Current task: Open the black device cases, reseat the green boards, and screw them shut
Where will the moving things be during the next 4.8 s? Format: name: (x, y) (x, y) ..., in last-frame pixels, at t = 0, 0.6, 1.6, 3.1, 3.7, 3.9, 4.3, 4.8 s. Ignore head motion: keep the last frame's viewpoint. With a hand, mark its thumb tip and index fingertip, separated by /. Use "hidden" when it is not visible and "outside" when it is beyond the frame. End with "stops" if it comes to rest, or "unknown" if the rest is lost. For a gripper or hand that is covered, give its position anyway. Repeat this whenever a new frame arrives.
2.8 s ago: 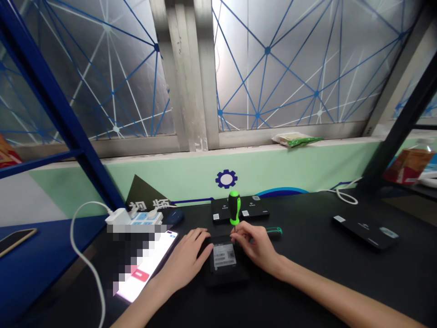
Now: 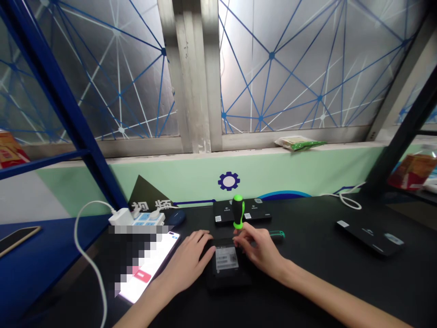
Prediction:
lime green and black screwdriver: (238, 222) (250, 206) (262, 231) (251, 239) stops
black device case: (228, 264) (228, 263) (229, 262) (228, 262) (229, 261) (229, 259) (231, 249) (231, 260)
left hand: (214, 247)/(215, 241) (215, 247)/(215, 241) (215, 248)/(215, 240) (213, 245)/(213, 244) (204, 243)/(208, 238) (204, 244)/(208, 236) (206, 241)/(208, 237) (206, 239)/(208, 237)
right hand: (235, 238)/(238, 241) (245, 219)/(243, 223) (255, 228)/(271, 234) (239, 270)/(232, 231) (241, 291)/(227, 231) (241, 288)/(228, 231) (241, 258)/(232, 241) (242, 285)/(228, 272)

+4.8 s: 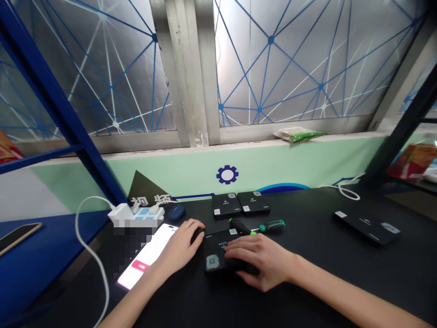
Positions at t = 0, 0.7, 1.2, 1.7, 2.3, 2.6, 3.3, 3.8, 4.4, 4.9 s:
lime green and black screwdriver: (251, 232) (251, 232) (252, 242) (252, 242) (253, 243) (254, 245) (255, 254) (256, 253) (254, 259) (253, 257)
black device case: (228, 251) (221, 252) (213, 253) (208, 244) (205, 243) (199, 234) (196, 214) (197, 209) stops
black device case: (226, 204) (226, 204) (226, 204) (226, 204) (226, 204) (226, 204) (226, 204) (227, 206) (229, 216) (221, 241)
left hand: (204, 232)/(206, 231) (208, 233)/(200, 243) (212, 241)/(204, 236) (206, 236)/(188, 251) (221, 260)/(211, 234) (213, 245)/(204, 226) (210, 223)/(204, 208) (217, 217)/(220, 204) (225, 239)/(228, 221) (214, 264)/(219, 247)
right hand: (239, 275)/(225, 263) (242, 264)/(228, 262) (240, 240)/(233, 243) (240, 237)/(235, 240) (241, 238)/(237, 242) (240, 239)/(237, 244) (241, 236)/(239, 242) (241, 239)/(240, 245) (245, 237)/(248, 244) (246, 242)/(250, 247)

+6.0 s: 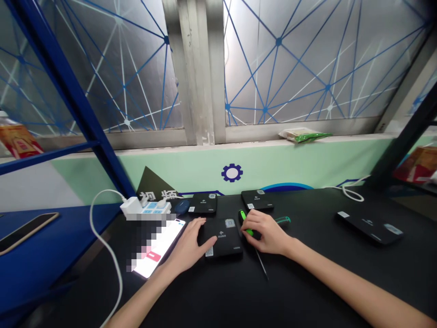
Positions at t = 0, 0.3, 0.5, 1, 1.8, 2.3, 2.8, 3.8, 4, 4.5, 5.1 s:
lime green and black screwdriver: (251, 235) (251, 231) (251, 231) (251, 231) (251, 231) (251, 231) (250, 232) (251, 228) (253, 223) (246, 207) (249, 204)
black device case: (223, 238) (224, 238) (225, 237) (225, 235) (227, 238) (225, 243) (225, 243) (224, 243) (224, 244) (225, 246) (230, 247)
left hand: (214, 237)/(208, 221) (215, 237)/(208, 219) (215, 237)/(210, 216) (210, 227)/(209, 213) (211, 234)/(218, 227) (216, 251)/(220, 227) (215, 246)/(212, 223) (219, 258)/(212, 223) (218, 259)/(212, 224) (219, 260)/(213, 225) (225, 263)/(218, 226)
right hand: (245, 232)/(242, 235) (242, 231)/(235, 217) (239, 236)/(233, 210) (239, 234)/(236, 211) (245, 238)/(236, 228) (242, 269)/(233, 252) (247, 225)/(260, 234) (246, 223)/(258, 233) (245, 215)/(253, 229) (250, 206)/(248, 214) (254, 206)/(246, 205)

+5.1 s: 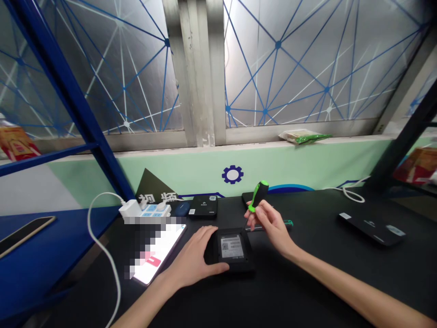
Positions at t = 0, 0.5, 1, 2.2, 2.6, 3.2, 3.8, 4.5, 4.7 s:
lime green and black screwdriver: (253, 207) (248, 207) (241, 210) stops
left hand: (228, 267)/(220, 229) (228, 264)/(221, 229) (219, 243)/(219, 227) (213, 231)/(210, 216) (216, 236)/(214, 219) (216, 234)/(213, 218) (214, 230)/(210, 217) (219, 240)/(220, 226) (220, 244)/(222, 229)
right hand: (257, 208)/(249, 208) (241, 222)/(241, 215) (240, 222)/(239, 224) (240, 222)/(239, 224) (241, 222)/(238, 225) (239, 223)/(239, 227) (239, 223)/(238, 227) (238, 225)/(241, 225) (239, 224)/(242, 226)

